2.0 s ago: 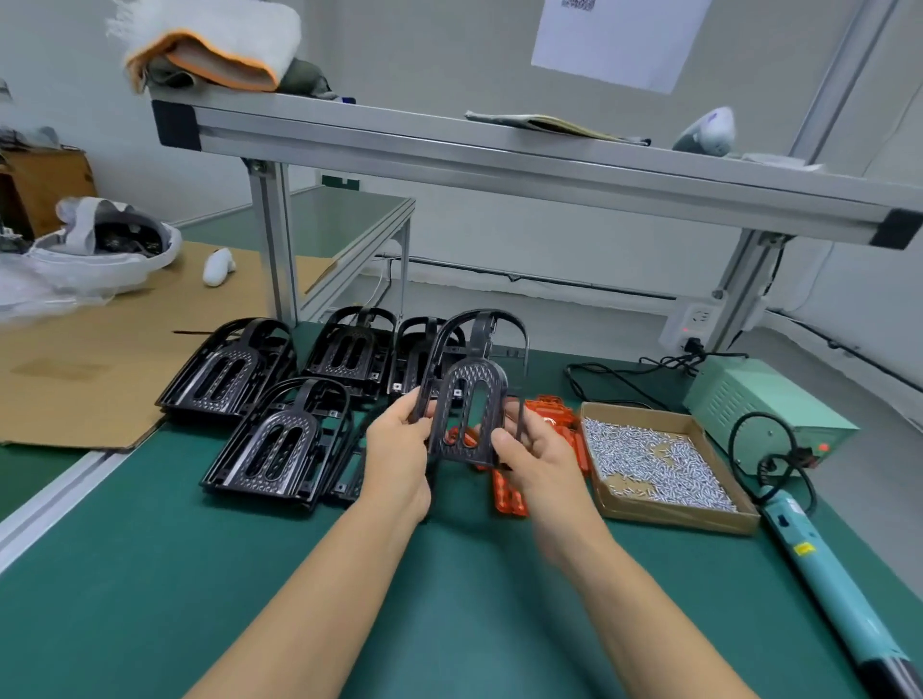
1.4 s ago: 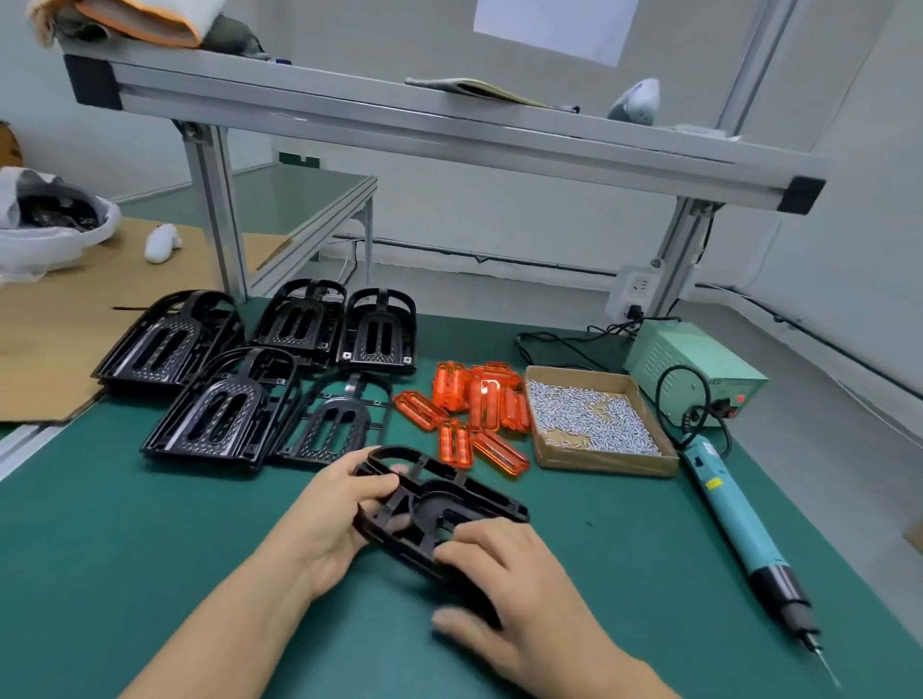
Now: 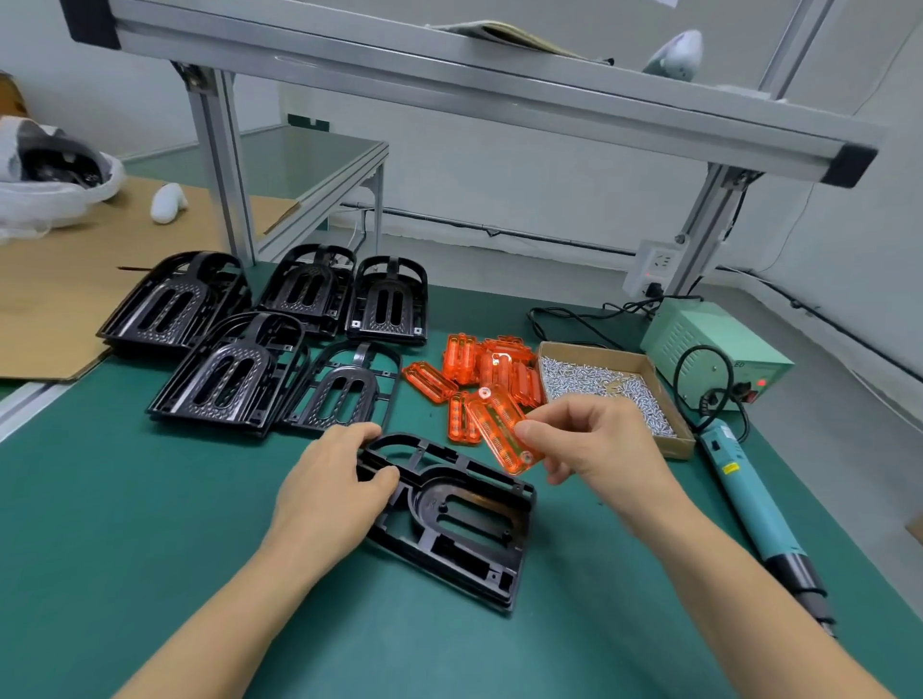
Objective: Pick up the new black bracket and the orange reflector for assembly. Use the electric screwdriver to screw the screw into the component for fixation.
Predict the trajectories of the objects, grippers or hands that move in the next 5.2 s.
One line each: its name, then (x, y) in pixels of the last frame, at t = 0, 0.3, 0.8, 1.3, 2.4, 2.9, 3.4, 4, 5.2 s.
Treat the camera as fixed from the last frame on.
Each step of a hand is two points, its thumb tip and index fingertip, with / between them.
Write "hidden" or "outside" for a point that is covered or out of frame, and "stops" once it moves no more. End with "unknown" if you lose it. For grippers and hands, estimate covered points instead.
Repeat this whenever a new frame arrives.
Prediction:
black plastic bracket: (440, 516) (443, 514) (444, 523) (443, 518) (425, 504) stops
orange reflector: (502, 429) (493, 450) (471, 515) (470, 516) (490, 503) stops
teal electric screwdriver: (760, 516) (760, 516) (760, 516) (760, 516) (762, 520) (883, 434) (827, 400) (860, 379) (760, 345)
small silver screw: hidden hidden hidden hidden hidden hidden hidden (564, 395) (521, 433)
left hand: (389, 457)/(379, 414) (390, 456)/(400, 417) (428, 484)/(448, 455) (465, 536)/(457, 476) (511, 517)/(522, 500) (586, 389)/(600, 394) (593, 413)/(590, 414) (552, 398)/(570, 393) (518, 447)/(529, 431)
right hand: (518, 431)/(520, 441) (503, 448)/(504, 452) (474, 490)/(475, 485) (471, 512)/(461, 482) (730, 520)/(757, 515) (811, 404)/(835, 403) (763, 376)/(773, 364) (809, 342)/(822, 336) (726, 302)/(738, 299)

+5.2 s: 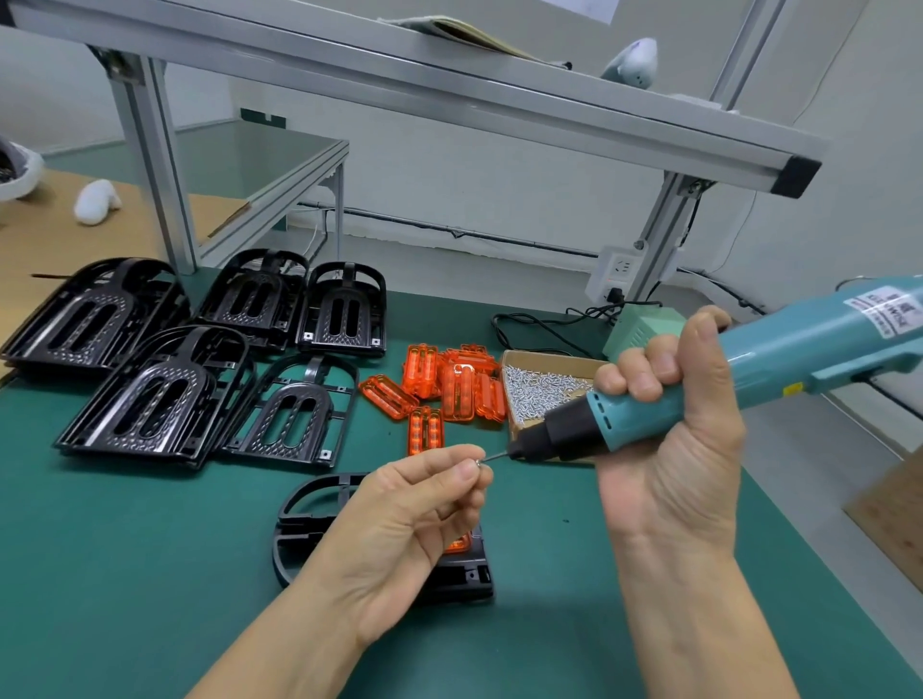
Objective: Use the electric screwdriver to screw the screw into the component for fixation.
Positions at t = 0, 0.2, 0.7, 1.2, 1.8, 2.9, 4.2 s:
black plastic bracket: (378, 540) (378, 540) (378, 540) (378, 540) (386, 537) (390, 538) (414, 536)
teal electric screwdriver: (728, 375) (733, 374) (723, 381) (705, 389) (627, 401) (520, 384) (802, 368)
small silver screw: (482, 461) (480, 464) (476, 463) (474, 463) (470, 517) (452, 530) hidden
left hand: (478, 478)/(490, 458) (478, 479)/(487, 459) (474, 485)/(481, 459) (476, 482)/(479, 450) (478, 621)/(485, 527) (456, 583)/(482, 524) (522, 568)/(523, 526)
right hand: (691, 324)/(702, 320) (685, 326)/(698, 319) (676, 328)/(690, 324) (655, 338)/(676, 331) (563, 375)/(581, 361) (466, 390)/(481, 390) (716, 330)/(731, 337)

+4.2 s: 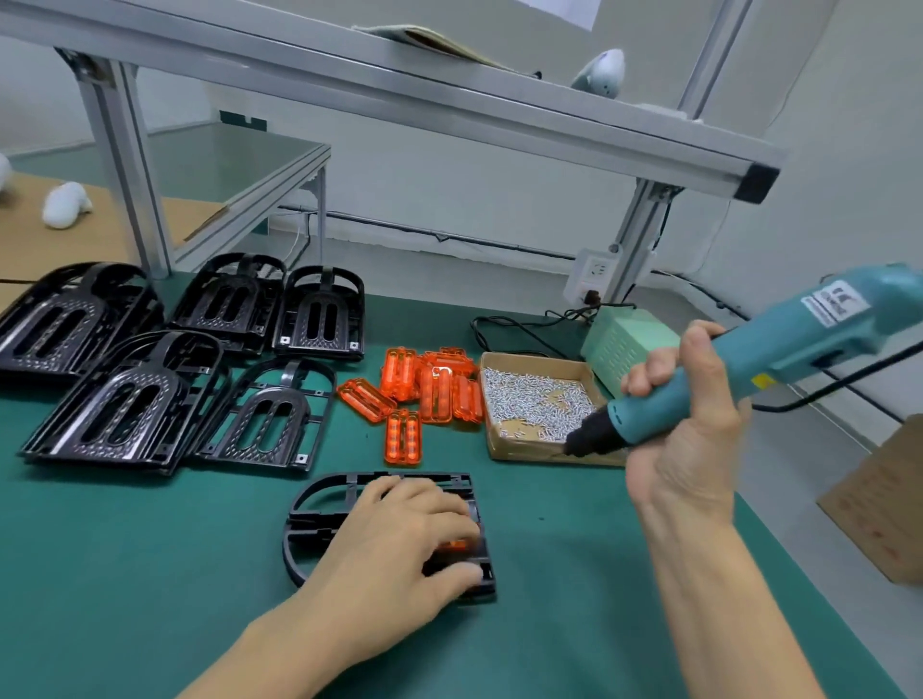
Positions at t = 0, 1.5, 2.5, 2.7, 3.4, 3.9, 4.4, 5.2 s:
teal electric screwdriver: (743, 363) (757, 399) (668, 376) (668, 376) (657, 379) (641, 378) (584, 382) (482, 361)
small silver screw: hidden (498, 414) (447, 453) (447, 453) (440, 459) (438, 468) (419, 505) (400, 526)
left hand: (493, 564)/(497, 524) (493, 414)/(507, 405) (445, 463)/(450, 457) (444, 462)/(449, 456) (436, 474)/(444, 463) (424, 480)/(434, 472) (407, 586)/(395, 456) (410, 594)/(395, 459)
right hand: (674, 329)/(689, 335) (694, 361)/(718, 358) (628, 326)/(654, 326) (631, 325)/(654, 326) (610, 333)/(633, 329) (584, 344)/(603, 329) (513, 370)/(531, 350) (404, 379)/(420, 356)

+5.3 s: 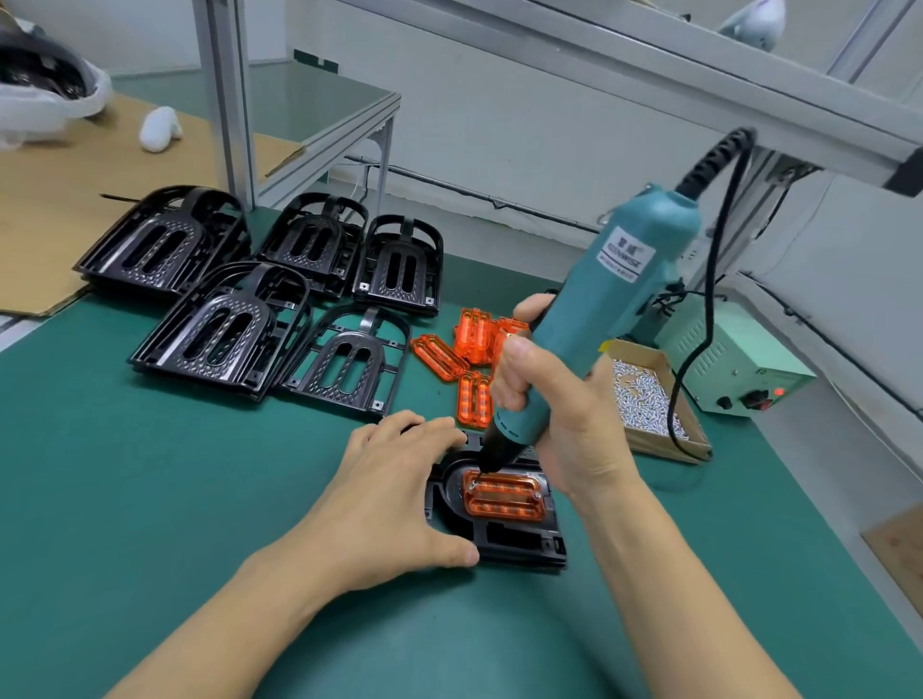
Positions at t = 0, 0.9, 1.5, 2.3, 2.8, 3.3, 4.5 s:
orange reflector: (503, 496) (503, 496) (503, 496) (503, 496) (503, 496) (503, 496) (518, 513)
teal electric screwdriver: (584, 320) (513, 309) (562, 320) (660, 360) (726, 435) (690, 525) (664, 501)
left hand: (485, 557)/(475, 419) (479, 561)/(470, 435) (479, 561)/(468, 432) (477, 563)/(467, 425) (478, 569)/(469, 413) (476, 566)/(473, 410) (458, 581)/(507, 418)
right hand: (499, 341)/(512, 316) (441, 367)/(434, 330) (476, 361)/(495, 330) (580, 358)/(607, 328) (707, 404)/(709, 440) (632, 498)/(672, 490) (542, 474)/(549, 405)

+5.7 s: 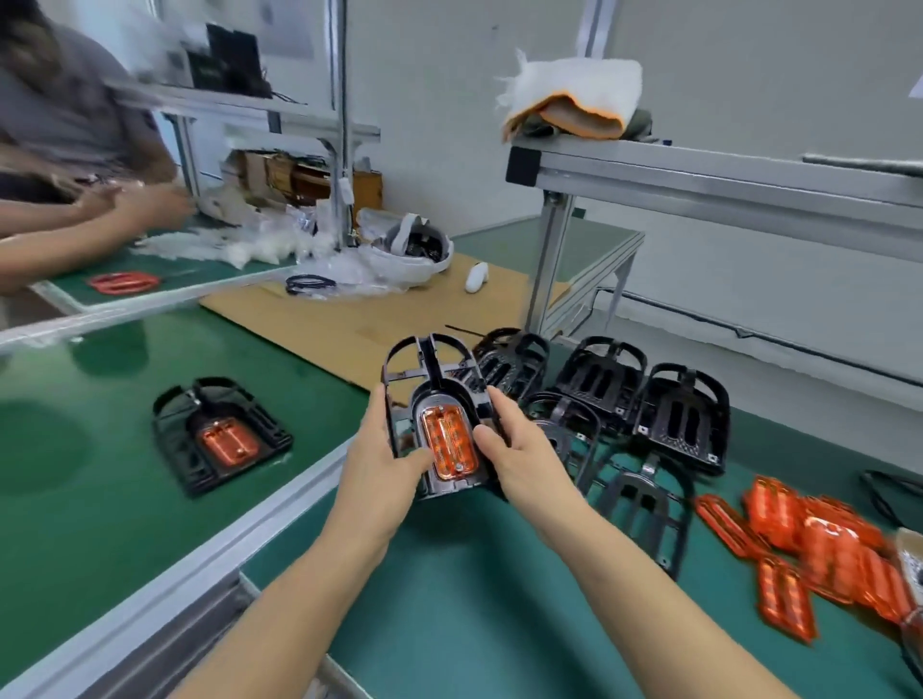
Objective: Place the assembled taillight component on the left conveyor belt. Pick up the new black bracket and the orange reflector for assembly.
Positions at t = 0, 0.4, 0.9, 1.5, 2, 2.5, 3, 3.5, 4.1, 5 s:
black plastic bracket: (440, 418) (350, 399) (322, 390) (324, 401) (321, 407) (321, 407) (321, 407) (321, 407) (321, 407) hidden
orange reflector: (447, 440) (350, 412) (324, 400) (332, 407) (326, 413) (326, 413) (326, 413) (326, 413) hidden hidden
black plastic bracket: (681, 415) (681, 415) (681, 415) (681, 415) (681, 415) (681, 415) (681, 415) (684, 411) (697, 419) (777, 558)
left hand: (431, 451)/(411, 373) (320, 411)/(288, 362) (293, 411)/(254, 370) (311, 413)/(277, 383) (425, 396)/(400, 357) (604, 464)/(607, 416) (671, 451)/(685, 437) (660, 428)/(667, 432) (660, 443)/(670, 443) (731, 462)/(747, 495)
right hand: (476, 419)/(485, 376) (374, 398)/(367, 381) (352, 423)/(349, 395) (380, 430)/(370, 381) (479, 447)/(472, 375) (639, 505)/(649, 438) (682, 543)/(679, 479) (712, 515)/(703, 455) (747, 446)/(749, 454) (882, 681)/(828, 608)

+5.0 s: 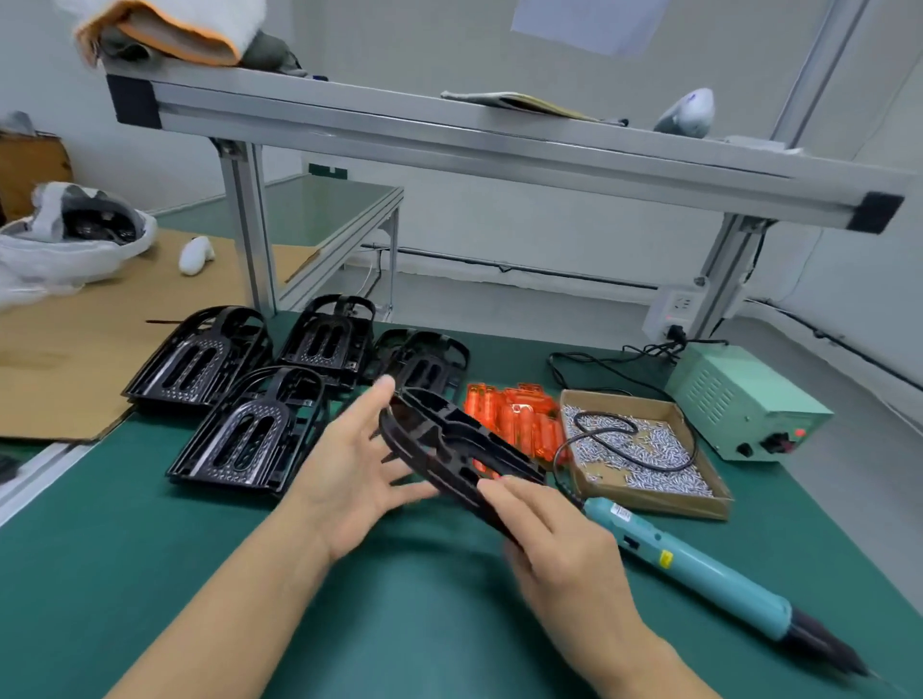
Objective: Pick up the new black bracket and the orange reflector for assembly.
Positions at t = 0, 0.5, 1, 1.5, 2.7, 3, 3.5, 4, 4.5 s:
black plastic bracket: (459, 454) (439, 588) (454, 578) (466, 597) (466, 597) (453, 587) (465, 588) (463, 589) (472, 578)
orange reflector: (486, 477) (489, 477) (506, 477) (506, 479) (494, 522) (488, 582) (497, 583) (498, 585) (504, 575)
left hand: (398, 387)/(435, 409) (375, 552)/(389, 492) (400, 537)/(380, 474) (490, 509)/(488, 458) (463, 530)/(459, 464) (449, 631)/(449, 485) (470, 660)/(459, 508) (483, 632)/(481, 537) (493, 647)/(486, 542)
right hand: (521, 518)/(486, 481) (496, 468)/(506, 458) (518, 458)/(514, 450) (515, 477)/(531, 479) (511, 557)/(508, 520) (501, 617)/(500, 580) (508, 599)/(496, 563) (498, 593)/(490, 543) (646, 570)/(647, 483)

